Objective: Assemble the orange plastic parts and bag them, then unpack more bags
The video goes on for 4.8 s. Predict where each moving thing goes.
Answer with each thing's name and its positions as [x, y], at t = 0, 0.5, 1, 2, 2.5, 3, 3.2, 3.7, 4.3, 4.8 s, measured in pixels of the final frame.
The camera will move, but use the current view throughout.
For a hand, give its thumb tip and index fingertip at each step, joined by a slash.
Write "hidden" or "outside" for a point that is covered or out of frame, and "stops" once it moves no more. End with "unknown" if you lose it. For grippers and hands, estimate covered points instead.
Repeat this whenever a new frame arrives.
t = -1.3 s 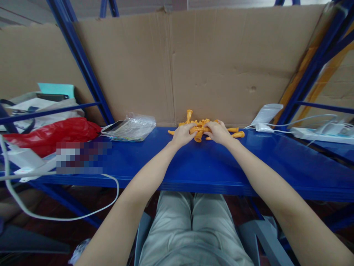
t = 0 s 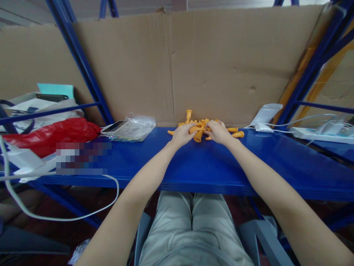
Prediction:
orange plastic sleeve: hidden hidden [232, 114] [248, 128] [241, 125] stops
orange T-shaped handle: [194, 129] [192, 128] [192, 128] [193, 129] [194, 130] [194, 130] [194, 125] [172, 121] [163, 127] [165, 126]
left hand: [195, 131]/[197, 125] [194, 130]/[195, 124] [194, 130]/[194, 125] [195, 131]/[196, 126] [196, 132]/[197, 126] [195, 131]/[198, 126] [192, 131]/[197, 125] [171, 125]/[176, 122] [165, 135]/[167, 129] [169, 132]/[168, 126]
right hand: [206, 131]/[204, 130] [209, 127]/[206, 126] [227, 116]/[227, 113] [243, 133]/[244, 130] [243, 130]/[242, 127] unknown

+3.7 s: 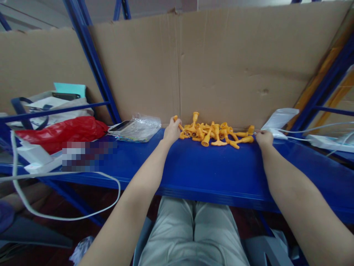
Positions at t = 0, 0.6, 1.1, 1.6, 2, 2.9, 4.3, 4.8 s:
orange T-shaped handle: [178, 123] [169, 128] [172, 128] [169, 132] [170, 130] [169, 129] stops
left hand: [177, 127]/[182, 124] [170, 137]/[173, 131] [174, 133]/[174, 127] [172, 142]/[173, 137] [168, 140]/[171, 135] [166, 137]/[167, 132] [168, 132]/[169, 129] [174, 130]/[177, 126]
right hand: [256, 134]/[253, 132] [256, 134]/[253, 133] [255, 135]/[253, 133] [255, 135]/[252, 133] [255, 135]/[252, 134] [255, 135]/[252, 134] [258, 130]/[254, 128] [242, 136]/[240, 137]

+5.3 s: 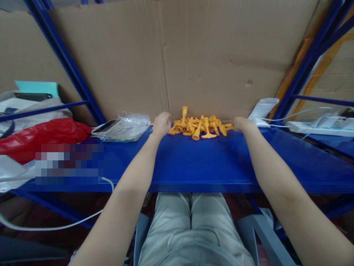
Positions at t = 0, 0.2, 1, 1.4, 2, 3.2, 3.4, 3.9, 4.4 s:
orange plastic sleeve: [228, 122] [227, 119] [202, 113] [202, 113] [207, 113] stops
orange T-shaped handle: hidden [219, 123] [194, 115] [191, 114] [192, 113] [188, 115] [186, 115] [187, 117] [187, 119]
left hand: [167, 120]/[172, 116] [178, 117]/[181, 111] [194, 118]/[195, 109] [189, 118]/[190, 110] [189, 116]/[191, 106] [189, 116]/[191, 110] [187, 117]/[189, 110] [189, 118]/[189, 111] [192, 121]/[192, 117]

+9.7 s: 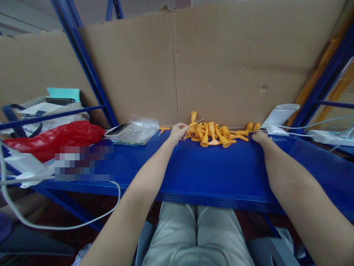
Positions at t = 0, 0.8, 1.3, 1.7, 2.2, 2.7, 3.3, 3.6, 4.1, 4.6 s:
orange T-shaped handle: [190, 126] [189, 130] [193, 130] [196, 123] [207, 117] [206, 119] [203, 119] [193, 113] [170, 124] [165, 126]
left hand: [189, 128]/[188, 127] [191, 134]/[190, 129] [188, 132]/[194, 127] [191, 129]/[197, 123] [204, 137]/[203, 138] [206, 138]/[206, 137] [207, 129]/[206, 132] [193, 120]/[194, 121] [171, 128]/[173, 126] [164, 129]/[167, 129]
right hand: [250, 134]/[250, 131] [246, 123]/[242, 122] [206, 125]/[203, 126] [194, 130]/[198, 133] [201, 122]/[205, 125] [200, 123]/[204, 126] [201, 119]/[202, 125] [204, 120]/[203, 124] [226, 112]/[225, 115] [256, 126]/[253, 128]

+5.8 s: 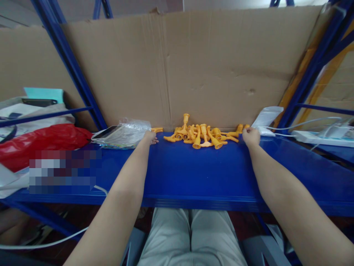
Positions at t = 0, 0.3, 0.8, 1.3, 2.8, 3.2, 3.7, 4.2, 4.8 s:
left hand: [157, 130]/[157, 131] [157, 132]/[156, 132] [159, 129]/[155, 125] [179, 127]/[178, 118] [196, 135]/[198, 131] [196, 131]/[198, 122] [199, 139]/[203, 130] [195, 133]/[193, 126] [189, 128]/[189, 118]
right hand: [244, 129]/[242, 132] [244, 130]/[241, 132] [229, 114]/[225, 116] [207, 146]/[203, 144] [200, 135]/[202, 132] [205, 135]/[206, 137] [207, 137]/[206, 135] [207, 133]/[206, 127] [212, 124]/[208, 118]

